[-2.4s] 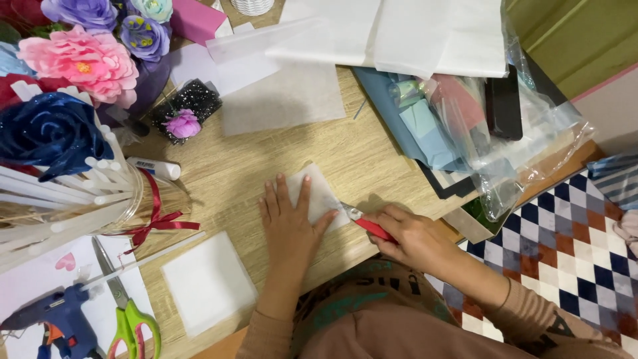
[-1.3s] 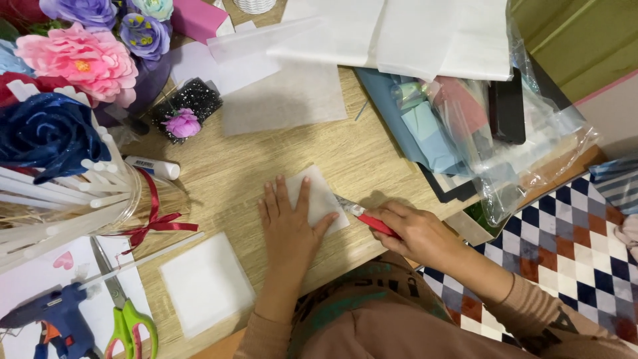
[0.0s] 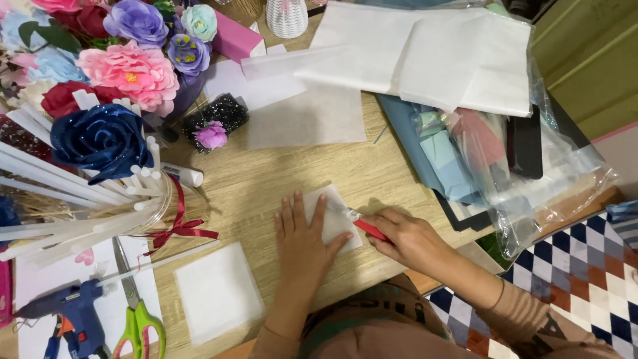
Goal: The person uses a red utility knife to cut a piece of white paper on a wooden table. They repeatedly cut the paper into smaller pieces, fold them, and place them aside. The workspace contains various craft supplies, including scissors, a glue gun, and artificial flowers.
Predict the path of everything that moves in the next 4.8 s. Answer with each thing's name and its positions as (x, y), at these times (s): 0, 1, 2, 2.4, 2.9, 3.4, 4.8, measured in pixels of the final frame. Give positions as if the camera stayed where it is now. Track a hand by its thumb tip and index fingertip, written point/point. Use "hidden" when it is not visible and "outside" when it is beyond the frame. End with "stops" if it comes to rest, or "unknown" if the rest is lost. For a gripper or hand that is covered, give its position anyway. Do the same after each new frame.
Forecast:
red utility knife: (366, 227) (363, 217) (373, 208) (381, 196) (376, 179) (396, 193) (396, 193)
small folded white paper square: (327, 219) (328, 220) (328, 220) (328, 222) (329, 222) (323, 226) (324, 232)
left hand: (354, 234)/(322, 197) (353, 237)/(322, 198) (354, 236)/(320, 199) (353, 236)/(319, 199) (350, 235)/(314, 196) (258, 231)/(238, 205) (329, 246)/(272, 197)
right hand: (368, 237)/(363, 221) (366, 226)/(358, 211) (378, 222)/(370, 203) (382, 213)/(377, 194) (360, 204)/(364, 177) (330, 214)/(327, 198) (347, 234)/(339, 199)

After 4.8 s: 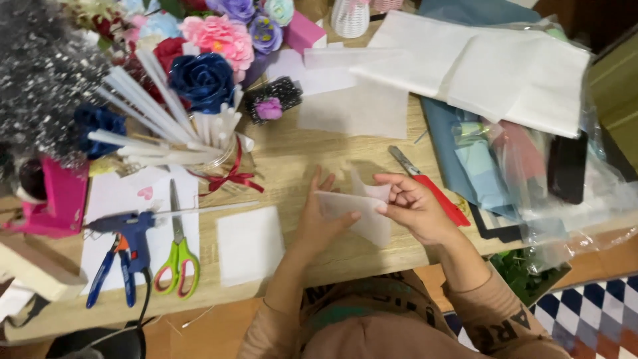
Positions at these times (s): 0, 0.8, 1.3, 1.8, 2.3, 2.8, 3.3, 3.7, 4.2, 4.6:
small folded white paper square: (357, 207) (250, 273) (251, 245) stops
large translucent white paper sheet: (354, 98) (354, 98) (354, 98) (354, 98) (354, 98) (354, 98) (356, 98) (354, 99) (371, 71) (368, 200)
left hand: (361, 217)/(316, 167) (223, 276)/(192, 237) (224, 243)/(194, 221) (235, 258)/(198, 242) (233, 265)/(199, 244) (252, 285)/(245, 279) (382, 225)/(386, 215) (373, 217)/(379, 205) (350, 208)/(328, 183) (325, 209)/(295, 183)
right hand: (379, 211)/(377, 178) (269, 245)/(256, 221) (269, 230)/(259, 206) (281, 237)/(275, 202) (283, 265)/(276, 235) (369, 156)/(357, 132) (368, 84)/(360, 60) (360, 61)/(339, 33) (415, 91)/(389, 43) (406, 170)/(402, 133)

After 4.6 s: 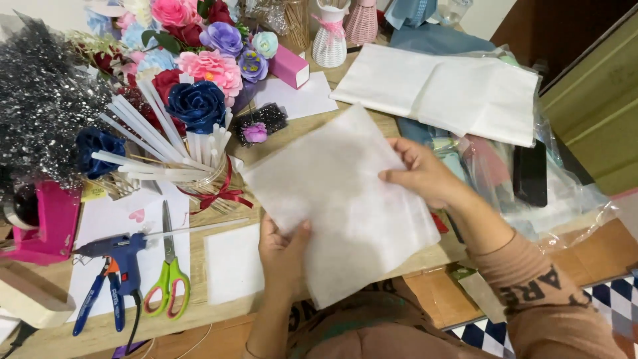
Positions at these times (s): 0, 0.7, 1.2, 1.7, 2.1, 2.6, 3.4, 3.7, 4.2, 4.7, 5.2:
large translucent white paper sheet: (341, 204) (332, 217) (318, 197) stops
left hand: (307, 222)/(278, 199) (332, 252)/(317, 230) (329, 250)/(315, 229) (324, 247)/(315, 229) (307, 242)/(306, 227) (338, 278)/(341, 282) (343, 277)/(337, 266) (343, 279)/(339, 267) (343, 276)/(334, 265) (321, 254)/(292, 227) (305, 251)/(295, 240)
right hand: (377, 180)/(372, 148) (369, 228)/(361, 213) (370, 227)/(361, 211) (369, 222)/(359, 209) (374, 228)/(364, 214) (377, 230)/(367, 212) (373, 216)/(362, 200) stops

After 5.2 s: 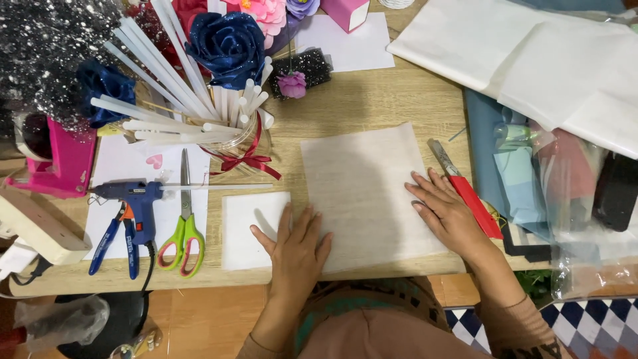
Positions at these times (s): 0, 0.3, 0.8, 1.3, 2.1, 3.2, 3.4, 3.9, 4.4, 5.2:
left hand: (329, 234)/(320, 220) (326, 229)/(319, 216) (323, 229)/(319, 218) (322, 230)/(318, 218) (322, 232)/(321, 223) (322, 228)/(319, 215) (323, 229)/(318, 216) (323, 230)/(320, 217) (325, 228)/(321, 215) (310, 207)/(297, 230)

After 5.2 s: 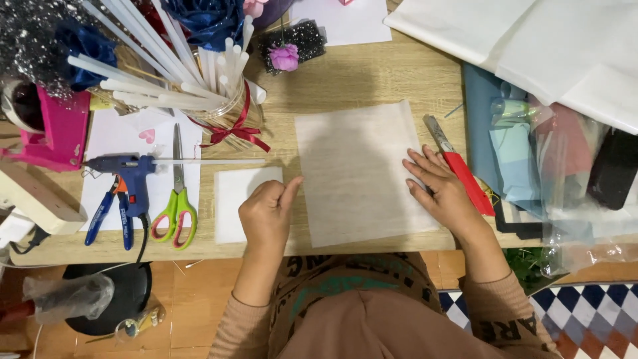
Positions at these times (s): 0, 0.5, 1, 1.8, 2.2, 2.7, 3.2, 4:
red utility knife: (459, 167) (459, 167) (452, 165) (477, 278) (461, 272) (443, 258) (444, 253) (452, 251)
left hand: (300, 184)/(286, 206) (387, 172)/(363, 138) (386, 177)/(360, 142) (391, 182)/(364, 143) (395, 182)/(366, 144) stops
right hand: (407, 185)/(401, 165) (406, 185)/(401, 165) (449, 172)/(452, 152) (485, 301)/(486, 272) (469, 292)/(469, 268) (442, 275)/(452, 249) (448, 271)/(455, 247) (459, 268)/(459, 244)

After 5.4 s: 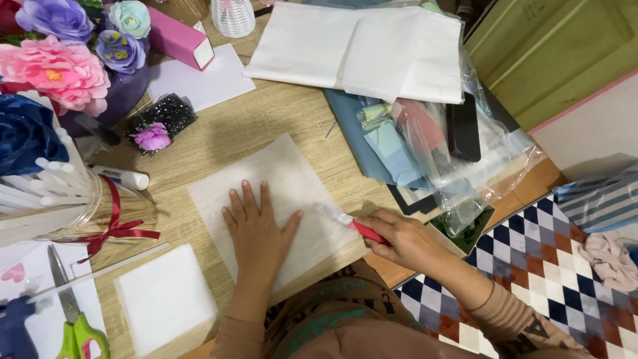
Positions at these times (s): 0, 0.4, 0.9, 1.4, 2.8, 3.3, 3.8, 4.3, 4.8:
red utility knife: (361, 228) (364, 221) (356, 215) (358, 205) (345, 189) (336, 178) (340, 180) (321, 168) (331, 164)
right hand: (367, 240)/(356, 221) (372, 234)/(361, 214) (360, 224)/(348, 203) (363, 217)/(352, 198) (354, 199)/(340, 182) (343, 191)/(333, 167) (348, 192)/(335, 170) (326, 178)/(318, 158) (339, 175)/(328, 153)

